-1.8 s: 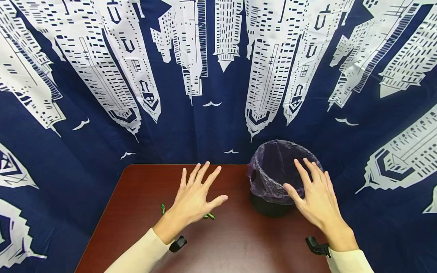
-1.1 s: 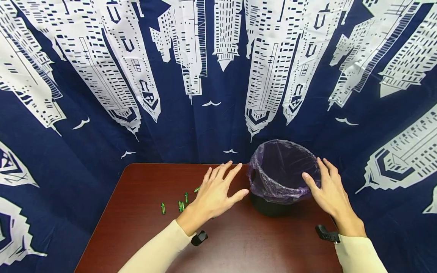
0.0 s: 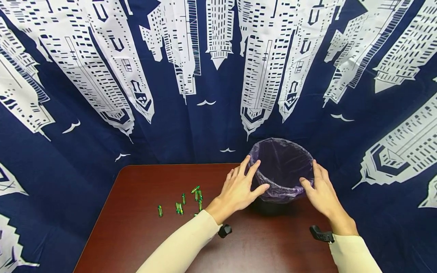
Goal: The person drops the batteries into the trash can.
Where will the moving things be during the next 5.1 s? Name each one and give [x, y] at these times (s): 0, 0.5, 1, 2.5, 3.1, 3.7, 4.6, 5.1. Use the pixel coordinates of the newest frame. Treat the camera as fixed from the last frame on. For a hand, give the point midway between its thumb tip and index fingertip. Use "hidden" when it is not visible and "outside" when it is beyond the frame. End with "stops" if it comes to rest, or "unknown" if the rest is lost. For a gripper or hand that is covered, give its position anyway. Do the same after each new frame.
trash can with purple liner: [280, 175] [275, 176] [267, 178] [249, 186] stops
left hand: [268, 172] [261, 173] [254, 178] [235, 187] [235, 187] [235, 187] [213, 187] [182, 196]
right hand: [313, 168] [308, 170] [300, 173] [281, 177] [278, 169] stops

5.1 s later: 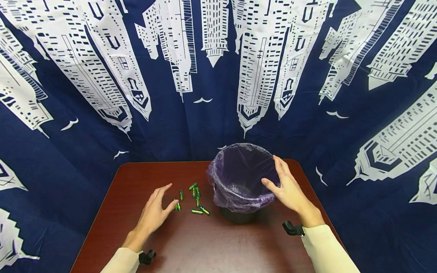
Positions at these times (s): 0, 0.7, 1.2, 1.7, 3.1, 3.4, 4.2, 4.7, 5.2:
green battery: [158, 207] [158, 207] [158, 207] [157, 208] [184, 175] [195, 165] [230, 148] [247, 147] [244, 174]
left hand: [179, 192] [168, 203] [167, 206] [165, 208] [191, 174] [204, 166] [240, 150] [256, 149] [258, 147]

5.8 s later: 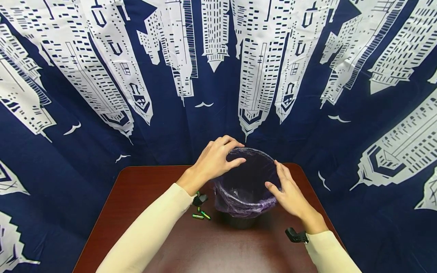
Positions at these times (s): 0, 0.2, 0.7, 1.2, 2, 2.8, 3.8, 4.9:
left hand: [248, 154] [243, 155] [229, 159] [216, 165] [193, 179] [180, 204] [182, 208] [180, 209]

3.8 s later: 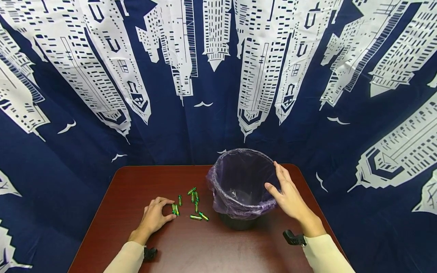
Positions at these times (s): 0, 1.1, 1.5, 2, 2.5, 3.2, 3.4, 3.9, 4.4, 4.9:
green battery: [173, 209] [171, 210] [169, 210] [167, 204] [174, 189] [189, 169] [193, 164] [208, 154] [225, 148] [239, 146]
left hand: [179, 209] [178, 210] [176, 209] [173, 204] [179, 189] [194, 169] [198, 165] [214, 155] [232, 149] [247, 147]

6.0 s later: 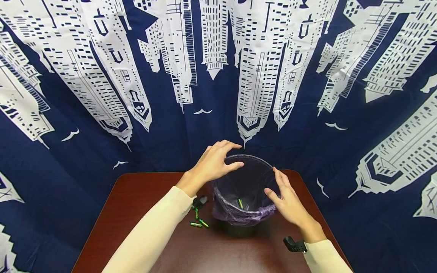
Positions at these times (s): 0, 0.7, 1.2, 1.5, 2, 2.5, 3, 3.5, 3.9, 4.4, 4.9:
left hand: [246, 156] [228, 161] [214, 168] [204, 174] [192, 185] [185, 198] [182, 211] [183, 215] stops

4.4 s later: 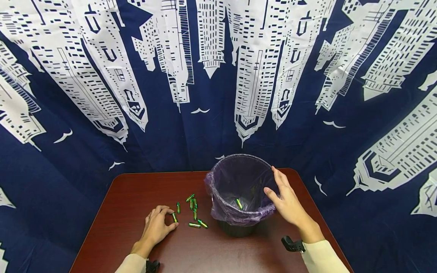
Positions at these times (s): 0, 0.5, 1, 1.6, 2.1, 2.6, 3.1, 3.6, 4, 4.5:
green battery: [174, 218] [173, 216] [173, 208] [180, 193] [186, 183] [189, 175] [200, 164] [215, 155] [226, 151] [238, 149]
left hand: [180, 218] [179, 216] [178, 208] [186, 194] [192, 184] [195, 176] [205, 166] [220, 157] [231, 152] [244, 150]

